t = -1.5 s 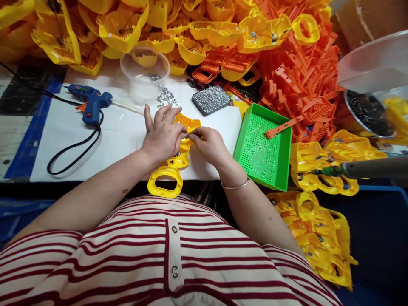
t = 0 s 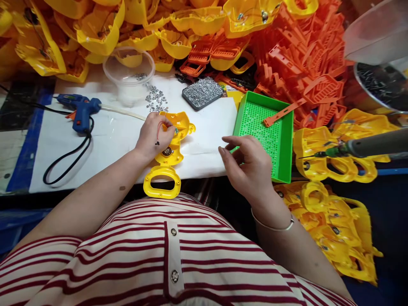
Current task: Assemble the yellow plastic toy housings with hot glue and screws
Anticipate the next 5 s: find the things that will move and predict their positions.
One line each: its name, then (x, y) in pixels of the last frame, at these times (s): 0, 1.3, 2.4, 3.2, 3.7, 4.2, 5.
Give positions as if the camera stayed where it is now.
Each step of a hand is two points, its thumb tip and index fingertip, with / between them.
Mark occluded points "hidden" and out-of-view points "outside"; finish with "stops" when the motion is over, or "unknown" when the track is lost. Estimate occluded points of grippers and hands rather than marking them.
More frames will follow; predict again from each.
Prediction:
yellow toy housing with wires: (171, 150) (181, 154) (187, 156) (191, 156) (191, 156) (192, 156) (194, 156)
gray electric screwdriver: (379, 144) outside outside (407, 107) (391, 108) (368, 103) (330, 94)
left hand: (169, 128)/(171, 129) (184, 133)/(181, 134) (194, 134)/(191, 134) (195, 134)/(196, 134) (195, 134)/(195, 133) (195, 134)/(196, 134) (198, 134)/(201, 131)
right hand: (220, 149)/(218, 142) (373, 69)/outside outside/(405, 66) (296, 110)/(292, 99) (298, 110)/(303, 99) unknown

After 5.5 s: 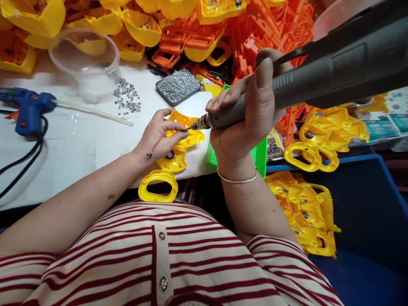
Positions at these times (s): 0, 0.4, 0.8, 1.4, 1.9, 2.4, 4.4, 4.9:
gray electric screwdriver: (306, 78) (304, 79) (299, 78) (326, 89) (301, 87) (289, 87) (284, 86) (272, 81)
left hand: (188, 135)/(184, 129) (190, 137)/(181, 132) (187, 139)/(181, 133) (181, 138)/(184, 134) (181, 129)/(180, 131) (183, 128)/(180, 131) unknown
right hand: (263, 58)/(244, 50) (260, 60)/(247, 57) (243, 69)/(227, 60) (296, 60)/(268, 51) (260, 83)/(252, 80) (234, 85)/(216, 95) (213, 94)/(208, 108) (207, 94)/(208, 118)

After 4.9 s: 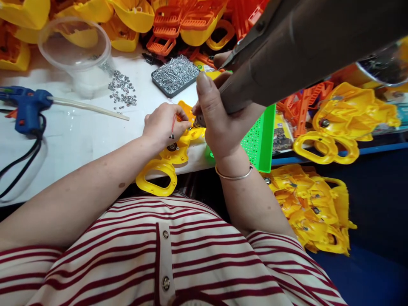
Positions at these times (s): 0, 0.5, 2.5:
yellow toy housing with wires: (175, 149) (175, 148) (165, 149)
gray electric screwdriver: (280, 61) (272, 48) outside
yellow toy housing shell: (330, 124) (330, 124) (271, 181)
left hand: (188, 125)/(184, 126) (188, 125)/(186, 122) (186, 136)/(177, 129)
right hand: (198, 77)/(204, 107) (195, 79)/(196, 73) (282, 182)/(283, 192)

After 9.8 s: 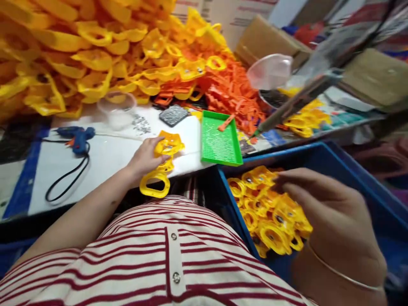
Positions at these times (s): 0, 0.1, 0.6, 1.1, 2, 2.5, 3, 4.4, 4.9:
yellow toy housing with wires: (164, 159) (163, 159) (163, 160) (160, 158) (152, 153) (152, 153) (154, 155) stops
left hand: (167, 155)/(164, 138) (166, 158)/(161, 139) (157, 167)/(149, 147) (152, 166)/(151, 148) (148, 159)/(149, 155) (149, 156)/(151, 161) (155, 168)/(146, 153) (157, 167)/(151, 152) (155, 169)/(151, 155)

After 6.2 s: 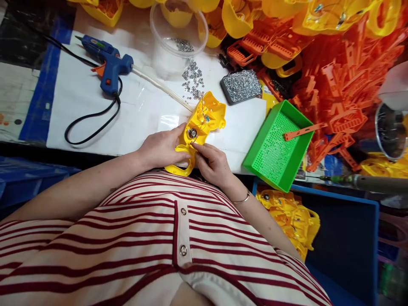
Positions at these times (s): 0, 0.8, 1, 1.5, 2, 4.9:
yellow toy housing with wires: (194, 133) (192, 131) (192, 131) (191, 132) (190, 131) (140, 126)
left hand: (188, 154)/(189, 126) (188, 152)/(188, 131) (188, 152)/(188, 131) (185, 152)/(188, 127) (185, 153)/(188, 128) (133, 120)/(115, 93)
right hand: (196, 153)/(186, 145) (193, 158)/(188, 142) (191, 160)/(185, 143) (204, 140)/(199, 128) (207, 107)/(202, 102) unknown

